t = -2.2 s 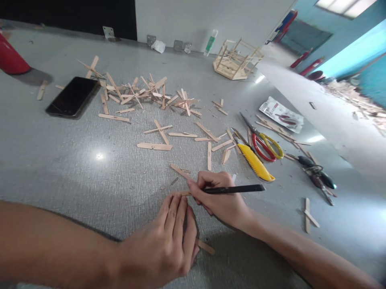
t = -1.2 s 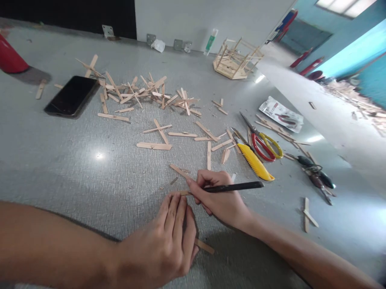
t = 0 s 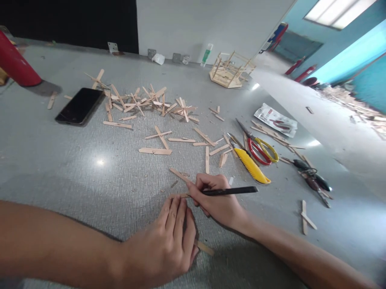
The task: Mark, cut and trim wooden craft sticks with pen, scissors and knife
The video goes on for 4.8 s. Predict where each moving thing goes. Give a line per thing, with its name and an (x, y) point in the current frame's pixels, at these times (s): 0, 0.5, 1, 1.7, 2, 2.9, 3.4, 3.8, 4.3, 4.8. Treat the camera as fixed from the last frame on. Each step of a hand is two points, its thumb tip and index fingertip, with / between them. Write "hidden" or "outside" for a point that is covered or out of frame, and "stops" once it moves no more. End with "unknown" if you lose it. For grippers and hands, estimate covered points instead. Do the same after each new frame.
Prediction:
wooden craft stick: (184, 195) (183, 195) (183, 195) (183, 194) (183, 195) (183, 194) (183, 195) (183, 195) (184, 195) (192, 197)
left hand: (198, 242)/(191, 208) (200, 243)/(192, 209) (199, 244)/(191, 211) (198, 243)/(191, 211) (198, 242)/(191, 210) (199, 244)/(192, 211) (198, 243)/(191, 210) (198, 243)/(191, 210) (198, 244)/(191, 210) (167, 202)/(180, 197)
right hand: (186, 184)/(201, 198) (182, 185)/(198, 199) (187, 184)/(202, 200) (184, 184)/(198, 199) (184, 185)/(198, 200) (184, 184)/(199, 199) (184, 185)/(199, 201) (185, 186)/(202, 201) (184, 184)/(201, 197) (201, 168)/(199, 169)

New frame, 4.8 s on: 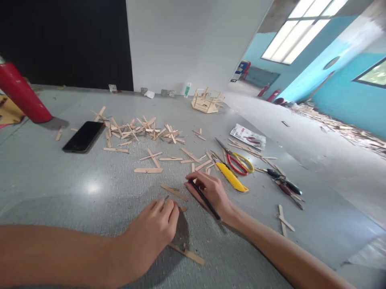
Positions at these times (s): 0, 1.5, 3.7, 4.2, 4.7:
black pen: (206, 201) (189, 187) stops
wooden craft stick: (182, 210) (182, 217) (227, 202) (224, 202) (222, 204)
scissors with red and yellow handles: (232, 158) (232, 158) (229, 224) (228, 223) (220, 222)
yellow utility knife: (230, 176) (211, 169) (205, 180) stops
left hand: (160, 216)/(172, 211) (168, 217)/(171, 224) (218, 204)/(212, 231) (216, 210)/(212, 235) (216, 207)/(212, 235)
right hand: (187, 182)/(186, 184) (207, 175)/(205, 178) (233, 269)/(195, 218) (227, 257)/(194, 213) (217, 252)/(202, 233)

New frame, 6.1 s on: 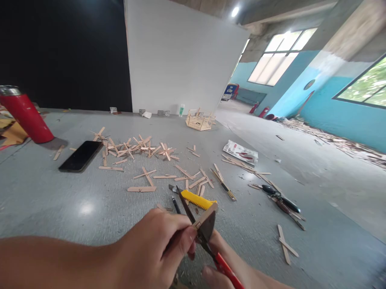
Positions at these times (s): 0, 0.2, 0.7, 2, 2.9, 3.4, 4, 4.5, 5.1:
wooden craft stick: (203, 218) (189, 227) (193, 226) (196, 220) (195, 228) (194, 232) (192, 235) stops
scissors with red and yellow handles: (203, 242) (198, 248) (200, 245) (199, 241) (201, 250) (201, 255) stops
left hand: (194, 227)/(191, 256) (181, 236)/(186, 265) (190, 231)/(190, 263) (193, 223)/(188, 259) (190, 234)/(182, 269) (188, 242)/(182, 271) (188, 242)/(185, 270) (188, 240)/(186, 269) (190, 238)/(186, 267)
right hand: (201, 275)/(187, 260) (194, 279)/(183, 263) (196, 269)/(185, 255) (205, 280)/(182, 251) (196, 278)/(184, 256) (196, 276)/(190, 261) (191, 275)/(196, 275) (194, 272)/(198, 272) (196, 269)/(197, 267)

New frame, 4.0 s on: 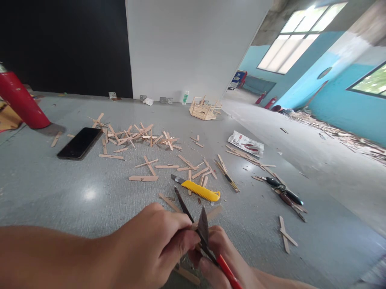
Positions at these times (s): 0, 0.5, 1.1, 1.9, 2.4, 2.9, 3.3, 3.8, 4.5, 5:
wooden craft stick: (197, 226) (197, 225) (196, 224) (197, 219) (203, 209) (203, 215) stops
scissors with red and yellow handles: (204, 245) (204, 245) (204, 244) (202, 238) (208, 230) (205, 231) (204, 234) stops
left hand: (193, 234)/(188, 261) (194, 233)/(189, 259) (195, 231)/(191, 259) (196, 224)/(191, 256) (193, 214)/(194, 248) (193, 218)/(190, 251) (195, 221)/(188, 253) (197, 221)/(185, 257) (195, 222)/(189, 259) (195, 219)/(191, 255)
right hand: (194, 265)/(199, 263) (197, 262)/(201, 261) (199, 258)/(199, 256) (198, 260)/(189, 253) (217, 264)/(186, 243) (207, 265)/(184, 241) (207, 272)/(186, 249) (207, 270)/(185, 248) (202, 273)/(186, 242) (203, 270)/(193, 251)

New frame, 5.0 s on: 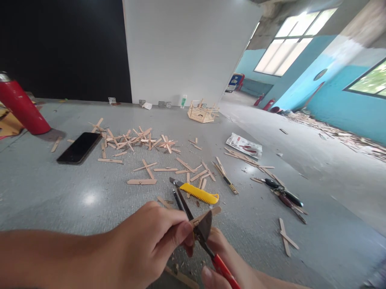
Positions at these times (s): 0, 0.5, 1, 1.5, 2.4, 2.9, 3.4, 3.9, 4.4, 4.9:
scissors with red and yellow handles: (200, 237) (200, 237) (201, 239) (202, 238) (202, 239) (204, 242) (204, 243) (204, 245) (204, 249) (204, 250)
left hand: (190, 221)/(188, 257) (191, 225)/(189, 258) (192, 227)/(189, 263) (197, 227)/(189, 260) (196, 230)/(184, 264) (198, 235)/(186, 276) (197, 234)/(196, 277) (199, 237)/(200, 277) (201, 240)/(198, 278) (203, 242)/(203, 278)
right hand: (199, 273)/(190, 254) (198, 272)/(187, 250) (197, 259)/(194, 268) (201, 260)/(189, 251) (203, 262)/(186, 255) (201, 263)/(184, 263) (205, 265)/(193, 272) (200, 260)/(195, 268) (194, 260)/(194, 279) (190, 275)/(186, 272)

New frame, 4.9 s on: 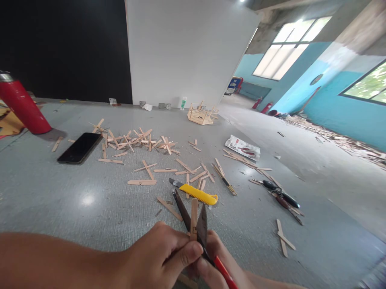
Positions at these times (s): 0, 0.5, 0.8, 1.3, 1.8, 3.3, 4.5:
wooden craft stick: (194, 221) (194, 220) (194, 218) (195, 217) (192, 206) (194, 207) (193, 217)
scissors with red and yellow handles: (204, 250) (204, 249) (203, 247) (203, 245) (200, 240) hidden (199, 234)
left hand: (202, 241)/(202, 277) (202, 241)/(198, 278) (201, 239)/(193, 276) (201, 236)/(187, 268) (198, 227)/(176, 259) (202, 230)/(177, 259) (190, 228)/(187, 261)
right hand: (190, 273)/(186, 271) (188, 265)/(185, 268) (195, 262)/(190, 257) (196, 260)/(187, 255) (209, 274)/(167, 252) unknown

